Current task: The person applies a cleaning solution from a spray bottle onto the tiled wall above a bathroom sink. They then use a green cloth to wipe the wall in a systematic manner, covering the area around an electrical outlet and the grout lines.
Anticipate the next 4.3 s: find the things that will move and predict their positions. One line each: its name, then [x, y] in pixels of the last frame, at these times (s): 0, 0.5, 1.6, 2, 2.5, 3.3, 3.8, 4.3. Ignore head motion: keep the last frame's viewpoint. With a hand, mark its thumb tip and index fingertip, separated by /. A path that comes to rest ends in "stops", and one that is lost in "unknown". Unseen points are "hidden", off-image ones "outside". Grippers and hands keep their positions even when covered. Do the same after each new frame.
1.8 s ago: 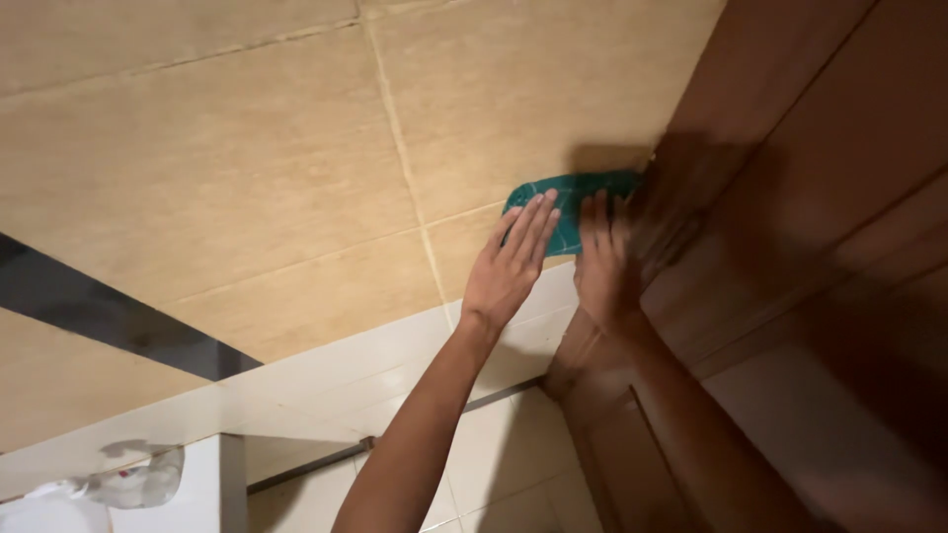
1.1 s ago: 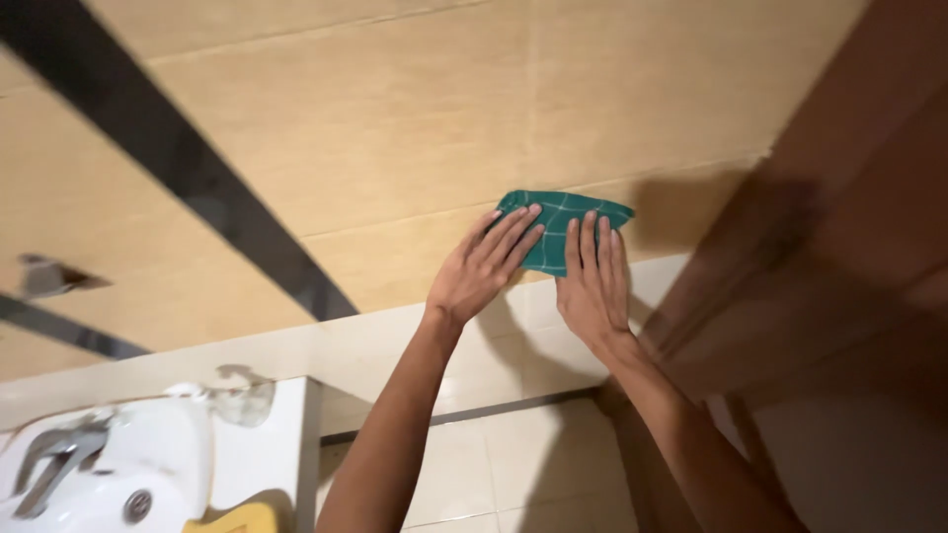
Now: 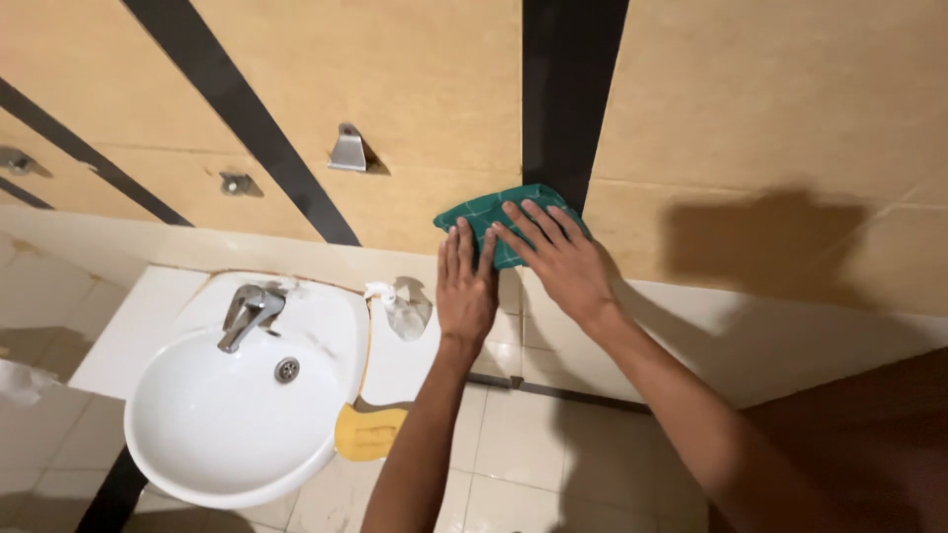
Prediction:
green checked cloth: [511, 225] [566, 233] [766, 230] [696, 250] [576, 234] [490, 275] [519, 221] [605, 103]
left hand: [492, 266]/[489, 226] [554, 278]/[541, 238] [723, 254]/[736, 220] [652, 268]/[683, 234] [533, 246]/[550, 218] [466, 318]/[459, 286] [501, 277]/[490, 249] [588, 185]/[571, 104]
right hand: [542, 253]/[497, 219] [594, 258]/[548, 227] [759, 286]/[775, 224] [674, 294]/[699, 249] [554, 288]/[583, 233] [511, 307]/[472, 269] [547, 256]/[502, 216] [657, 160]/[616, 97]

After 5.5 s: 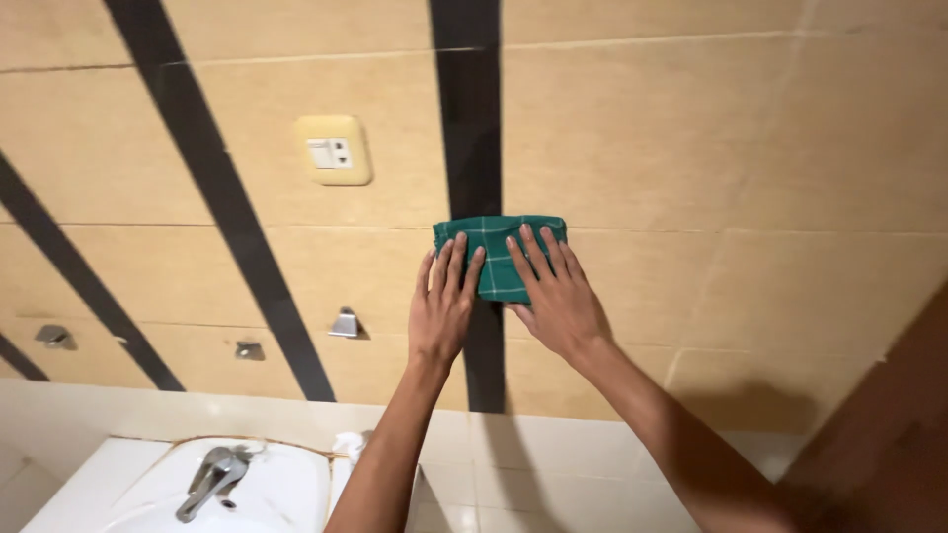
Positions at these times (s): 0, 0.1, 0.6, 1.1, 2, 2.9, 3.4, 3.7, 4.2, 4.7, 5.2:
green checked cloth: [501, 256] [502, 258] [508, 183] [493, 123] [496, 151] [502, 129] [660, 97] [743, 130] [664, 168] [531, 170] [466, 242]
left hand: [464, 289]/[477, 246] [460, 289]/[477, 246] [473, 227]/[483, 177] [496, 186]/[470, 116] [503, 199]/[472, 145] [505, 190]/[481, 120] [633, 141]/[640, 81] [710, 165]/[735, 105] [616, 198]/[647, 145] [498, 207]/[517, 155] [463, 295]/[449, 242]
right hand: [508, 307]/[513, 239] [512, 309]/[513, 239] [531, 230]/[518, 159] [513, 180]/[502, 96] [509, 194]/[504, 126] [557, 163]/[518, 111] [713, 141]/[693, 74] [767, 188]/[777, 118] [662, 231]/[698, 150] [539, 225]/[556, 151] [503, 265]/[475, 224]

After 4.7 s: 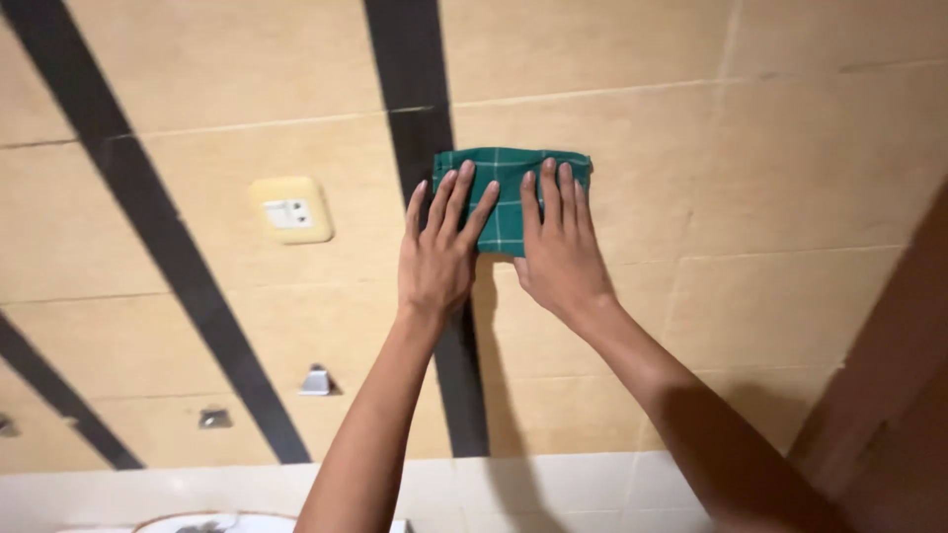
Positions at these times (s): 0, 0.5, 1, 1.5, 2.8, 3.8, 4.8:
green checked cloth: [508, 197] [440, 279] [585, 247] [739, 274] [425, 362] [651, 326] [667, 382]
left hand: [474, 238]/[492, 180] [440, 338]/[421, 280] [584, 314]/[571, 249] [704, 310]/[730, 260] [412, 413]/[415, 362] [640, 387]/[645, 336] [631, 411]/[655, 374]
right hand: [520, 256]/[534, 175] [483, 302]/[449, 258] [638, 274]/[604, 227] [785, 322]/[770, 261] [474, 387]/[440, 338] [694, 348]/[660, 304] [651, 436]/[687, 380]

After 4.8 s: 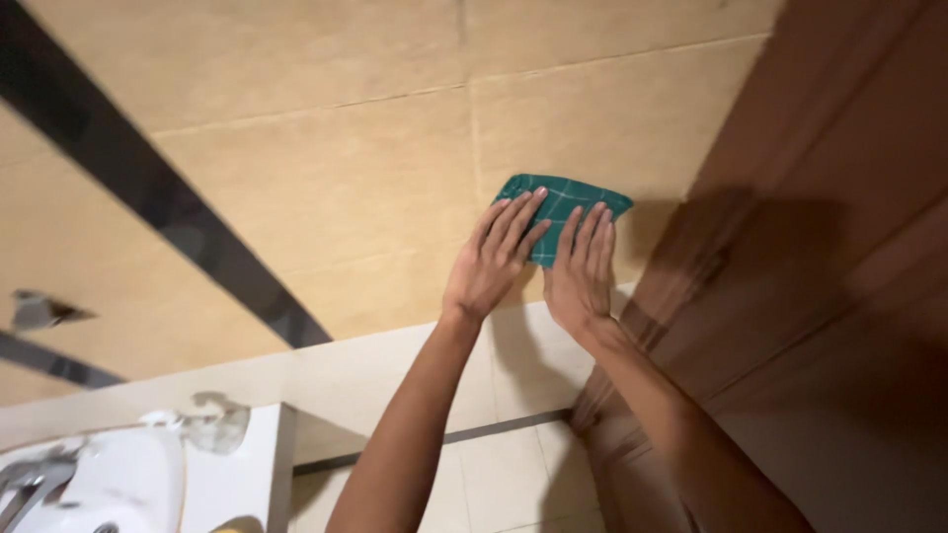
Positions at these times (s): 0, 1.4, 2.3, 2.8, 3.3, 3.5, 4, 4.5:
green checked cloth: [558, 216] [328, 289] [554, 254] [468, 268] [344, 267] [295, 289] [277, 332] [240, 310]
left hand: [520, 248]/[545, 210] [344, 336]/[318, 300] [529, 287]/[539, 251] [428, 302]/[444, 263] [304, 305]/[317, 265] [272, 330]/[275, 294] [276, 376]/[267, 340] [250, 352]/[229, 319]
right hand: [546, 267]/[580, 211] [349, 306]/[294, 284] [590, 297]/[565, 240] [464, 325]/[483, 270] [369, 319]/[353, 269] [343, 319]/[300, 275] [321, 353]/[267, 325] [275, 333]/[227, 307]

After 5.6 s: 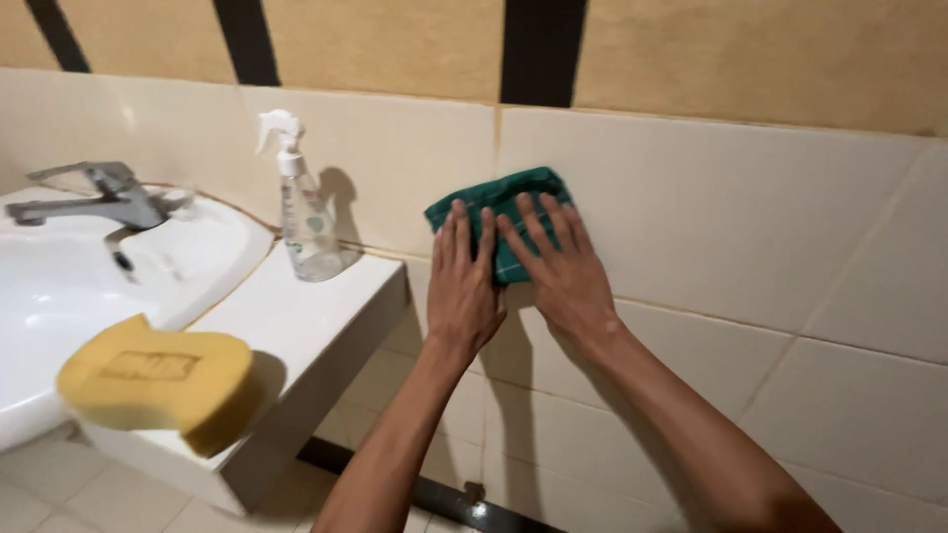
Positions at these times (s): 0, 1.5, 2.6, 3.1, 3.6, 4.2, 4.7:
green checked cloth: [502, 224] outside [511, 231] [599, 248] outside outside [727, 281]
left hand: [490, 281]/[483, 210] outside [503, 293]/[498, 230] [605, 312]/[588, 254] outside outside [664, 297]/[734, 264]
right hand: [546, 264]/[502, 216] outside [554, 261]/[506, 205] [651, 270]/[599, 235] outside outside [704, 343]/[752, 271]

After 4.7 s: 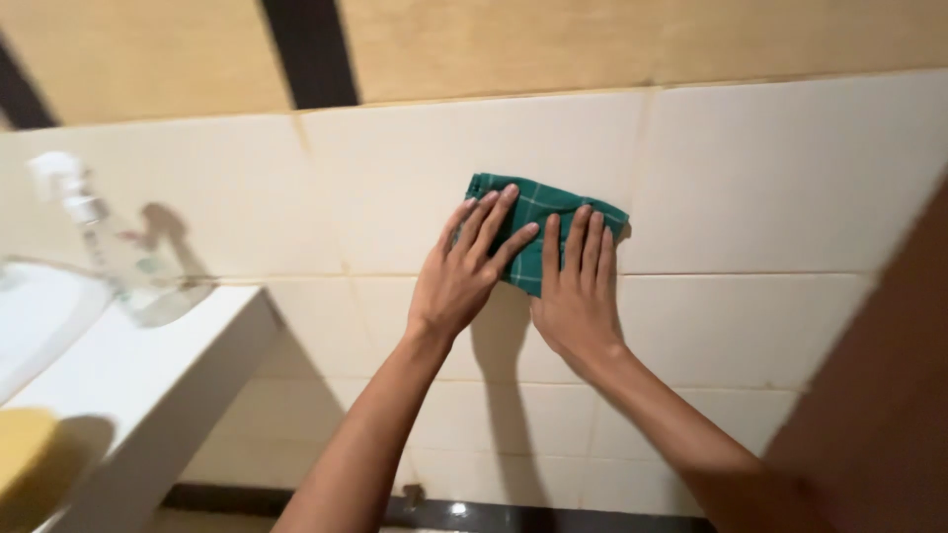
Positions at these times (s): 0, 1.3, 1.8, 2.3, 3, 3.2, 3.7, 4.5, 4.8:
green checked cloth: [541, 231] [439, 321] [671, 303] [698, 334] [357, 368] [326, 387] [459, 407] [766, 407] [706, 411]
left hand: [492, 253]/[536, 214] [447, 379]/[421, 327] [638, 344]/[664, 301] [661, 358]/[690, 325] [311, 416]/[326, 363] [322, 447]/[297, 391] [467, 467]/[436, 414] [721, 442]/[768, 402] [663, 445]/[703, 406]
right hand: [542, 289]/[558, 219] [464, 340]/[417, 312] [714, 351]/[687, 290] [676, 396]/[720, 338] [403, 404]/[353, 361] [362, 418]/[308, 382] [495, 438]/[446, 402] [766, 484]/[791, 408] [692, 475]/[727, 415]

